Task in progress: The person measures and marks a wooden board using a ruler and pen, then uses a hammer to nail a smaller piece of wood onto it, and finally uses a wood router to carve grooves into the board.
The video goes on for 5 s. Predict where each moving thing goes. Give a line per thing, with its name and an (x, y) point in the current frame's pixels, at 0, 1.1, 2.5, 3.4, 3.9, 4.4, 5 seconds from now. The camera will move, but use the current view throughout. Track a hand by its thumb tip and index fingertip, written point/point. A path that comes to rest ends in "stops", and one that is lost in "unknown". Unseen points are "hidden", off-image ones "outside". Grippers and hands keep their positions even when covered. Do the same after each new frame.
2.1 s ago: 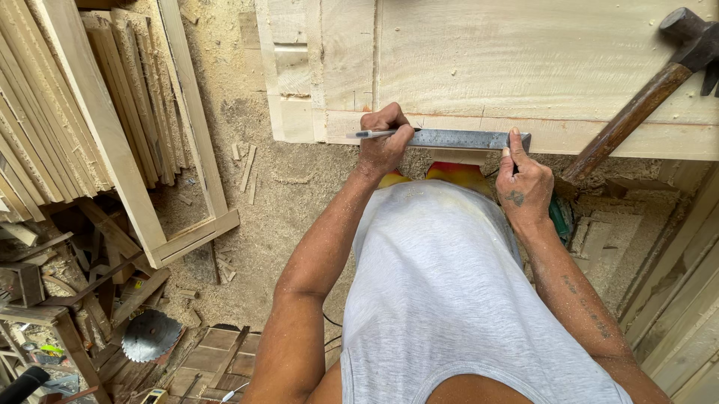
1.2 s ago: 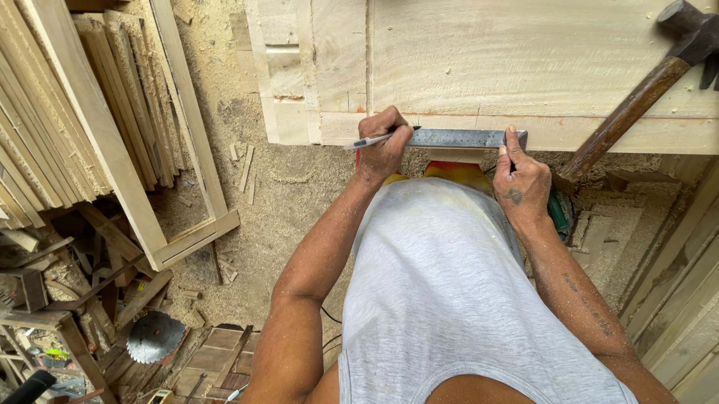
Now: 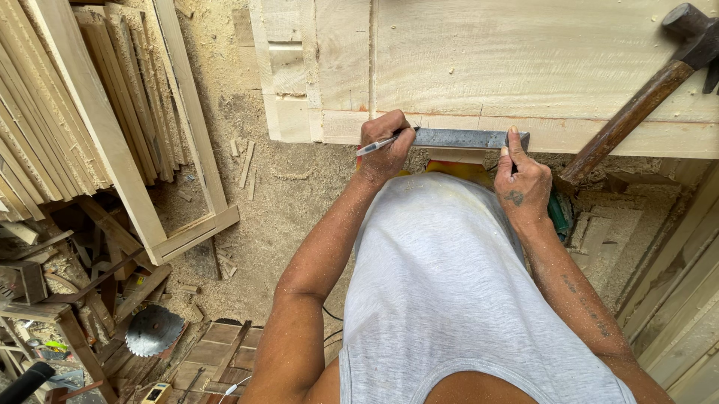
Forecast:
metal try square ruler: (465, 138) (464, 137) outside outside outside outside (523, 25)
ballpoint pen: (385, 143) (387, 153) (385, 39) outside outside outside (424, 81)
left hand: (405, 127)/(401, 139) (408, 119)/(407, 128) (389, 46)/(386, 13) outside outside outside (434, 60)/(437, 47)
right hand: (505, 152)/(515, 126) (503, 150)/(513, 125) (534, 11)/outside (530, 11)/outside (528, 14)/outside (528, 7)/outside (585, 35)/(600, 10)

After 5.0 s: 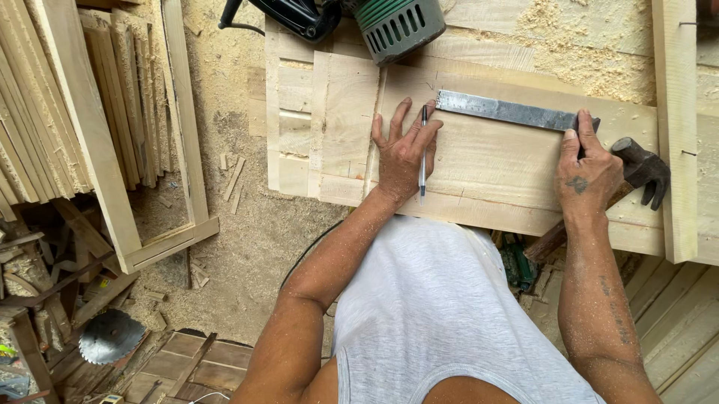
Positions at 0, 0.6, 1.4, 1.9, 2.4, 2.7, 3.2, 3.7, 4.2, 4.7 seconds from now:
metal try square ruler: (517, 113) (514, 110) (503, 113) (509, 111) (510, 108) (511, 108) (485, 207) (483, 219) stops
ballpoint pen: (424, 151) (426, 151) (410, 160) (435, 90) (435, 93) (431, 92) (392, 227) (401, 238) stops
left hand: (435, 135)/(439, 124) (432, 138)/(437, 122) (444, 115)/(446, 100) (462, 88)/(453, 95) (459, 83)/(452, 94) (456, 77)/(451, 84) (412, 208)/(407, 199) (415, 227)/(416, 220) (414, 225)/(417, 220) (409, 226)/(415, 217)
right hand: (570, 134)/(584, 114) (568, 129)/(582, 108) (553, 129)/(563, 111) (545, 126)/(557, 105) (547, 124)/(559, 101) (549, 123)/(560, 101) (534, 227)/(542, 211) stops

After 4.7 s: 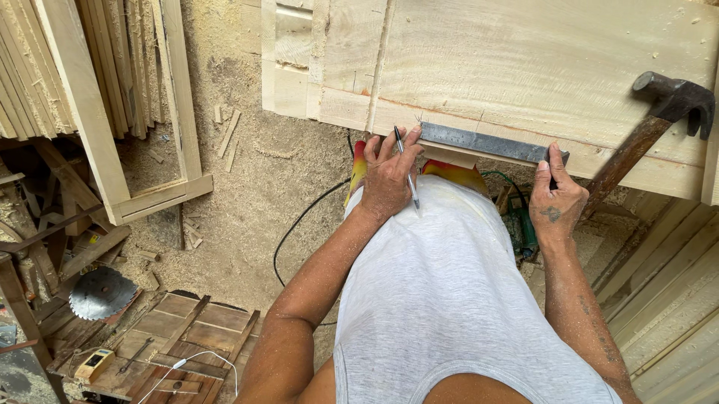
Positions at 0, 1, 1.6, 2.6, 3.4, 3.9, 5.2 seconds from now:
metal try square ruler: (492, 145) (496, 140) (489, 137) outside outside hidden hidden
ballpoint pen: (407, 167) (424, 133) (418, 124) (572, 25) outside hidden hidden
narrow wooden strip with nails: (706, 5) (706, 5) (706, 5) outside outside (543, 67) (522, 77)
left hand: (412, 160)/(419, 149) (445, 124)/(440, 131) (436, 104)/(436, 99) (576, 20)/outside (567, 51)/(560, 49) (488, 219)/(484, 181) (495, 169)/(489, 156)
right hand: (542, 164)/(554, 145) (528, 155)/(540, 134) (528, 157)/(538, 136) outside (582, 128)/(623, 92) (511, 175)/(527, 155) (517, 52)/outside

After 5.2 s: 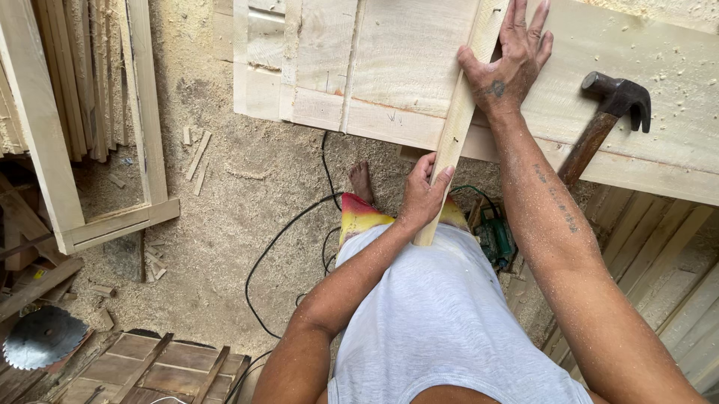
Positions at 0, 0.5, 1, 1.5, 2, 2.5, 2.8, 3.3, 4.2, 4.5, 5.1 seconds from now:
claw hammer with wooden handle: (593, 135) (593, 135) (593, 135) (593, 135) (593, 135) (586, 144) (492, 229) (497, 82) (502, 217) (481, 188) (544, 134)
narrow wooden strip with nails: (470, 79) (468, 84) (469, 78) (467, 82) (466, 80) (473, 66) (473, 74) (480, 74) (490, 56) (490, 57) (445, 71)
left hand: (451, 169)/(445, 157) (451, 169)/(445, 159) (451, 169)/(448, 161) (449, 167)/(445, 157) (498, 233)/(504, 223) (566, 188)/(564, 159) (441, 248)/(454, 231) (473, 119)/(456, 98) (472, 210)/(474, 190) (460, 197)/(458, 187) (532, 164)/(525, 126)
right hand: (462, 54)/(512, 2) (464, 55)/(516, 1) (462, 56)/outside (462, 52)/outside (463, 51)/(515, 0) (468, 56)/outside (469, 58)/outside (462, 45)/outside (482, 43)/outside (486, 40)/outside outside/(512, 0)

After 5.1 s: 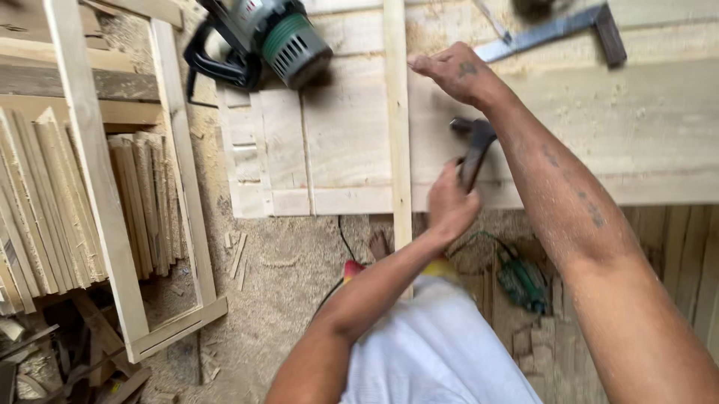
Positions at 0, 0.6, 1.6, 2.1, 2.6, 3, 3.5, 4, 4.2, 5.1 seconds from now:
claw hammer with wooden handle: (470, 163) (398, 64) stops
green and grey wood router: (267, 31) (237, 39) (340, 65) (318, 73) (329, 102) (337, 123) (332, 150) (332, 199) (325, 195) (328, 161)
left hand: (474, 189)/(460, 160) (217, 101)/(230, 74) unknown
right hand: (414, 69)/(423, 74) outside (397, 39)/(405, 56) (372, 34)/(378, 62) (393, 77)/(393, 91) (401, 98)/(406, 119) (400, 128)/(405, 138) (396, 170)/(406, 169) (392, 170)/(400, 178) (396, 142)/(409, 166)

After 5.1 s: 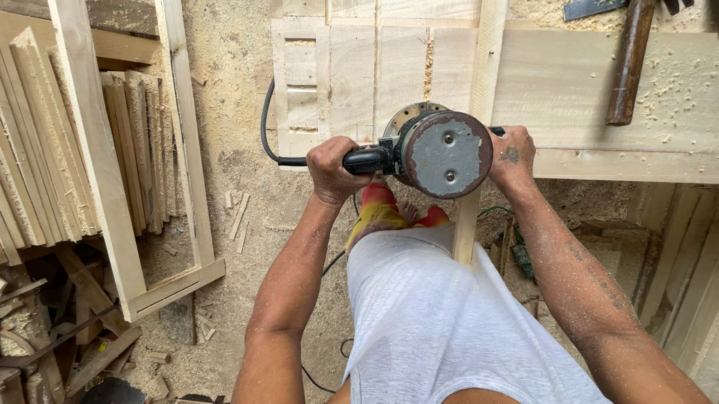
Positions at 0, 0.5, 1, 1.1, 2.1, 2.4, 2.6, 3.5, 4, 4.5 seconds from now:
claw hammer with wooden handle: (633, 47) (633, 47) (633, 47) (633, 47) (633, 47) (633, 47) (633, 47) (633, 47) (633, 47) (600, 49)
green and grey wood router: (438, 150) (445, 142) (445, 143) (442, 138) (436, 39) (447, 56) (451, 107) (319, 28) outside outside
right hand: (478, 125)/(487, 152) (478, 119)/(487, 143) (476, 106)/(491, 127) (479, 108)/(495, 125) (507, 6)/(506, 30) (507, 26)/(507, 41) (496, 78)/(498, 100) (429, 43)/(447, 44) outside (573, 109)/(577, 108)

